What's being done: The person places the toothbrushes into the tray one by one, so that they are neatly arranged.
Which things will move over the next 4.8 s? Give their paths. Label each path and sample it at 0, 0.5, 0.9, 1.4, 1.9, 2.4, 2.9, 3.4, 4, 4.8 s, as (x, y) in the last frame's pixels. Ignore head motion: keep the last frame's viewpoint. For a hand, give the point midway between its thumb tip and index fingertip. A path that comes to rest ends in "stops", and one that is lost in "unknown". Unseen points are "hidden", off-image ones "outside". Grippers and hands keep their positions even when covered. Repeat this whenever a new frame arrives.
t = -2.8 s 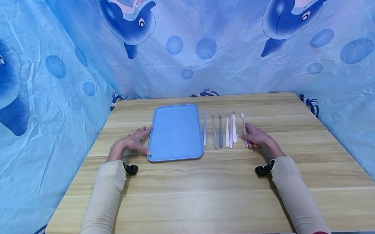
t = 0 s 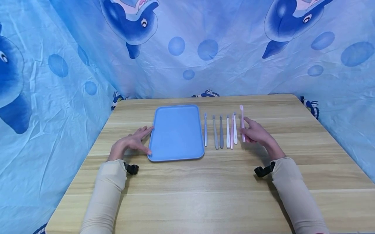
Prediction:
pink toothbrush: (243, 124) (238, 123) (232, 123) (219, 122) (213, 123) (204, 124) (197, 125) (189, 126) (182, 129) (172, 130)
right hand: (238, 123) (234, 122) (228, 122) (214, 122) (208, 122) (199, 123) (192, 123) (184, 125) (176, 127) (166, 128)

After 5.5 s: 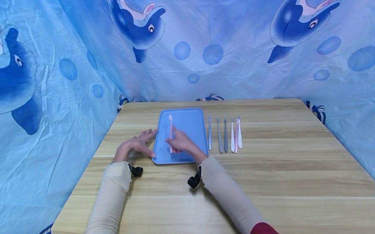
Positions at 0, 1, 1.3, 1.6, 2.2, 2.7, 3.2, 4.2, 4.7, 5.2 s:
pink toothbrush: (171, 134) (165, 138) (163, 138) stops
right hand: (164, 132) (157, 140) (155, 140) (154, 140) (154, 139) (155, 137) (155, 136) (160, 135) (163, 129) (171, 123)

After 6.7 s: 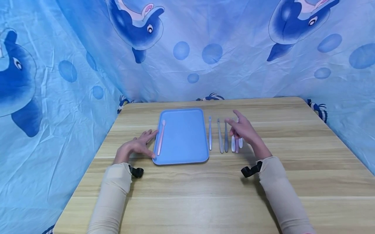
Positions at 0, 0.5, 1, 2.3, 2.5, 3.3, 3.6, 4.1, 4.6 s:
white toothbrush: (241, 139) (241, 139) (241, 139) (241, 139) (239, 131) (241, 130) (248, 129) stops
right hand: (228, 113) (239, 114) (243, 116) (241, 129) (241, 131) (244, 135) (247, 135) (245, 136) (244, 137)

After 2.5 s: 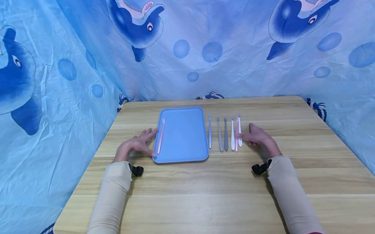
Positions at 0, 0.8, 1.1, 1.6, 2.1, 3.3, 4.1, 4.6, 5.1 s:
white toothbrush: (240, 131) (242, 130) (249, 129) (250, 130) (249, 130) (248, 129) (248, 125) (245, 122) (243, 120)
right hand: (241, 130) (244, 134) (247, 134) (245, 135) (244, 136) (244, 135) (243, 128) (242, 120) (239, 119)

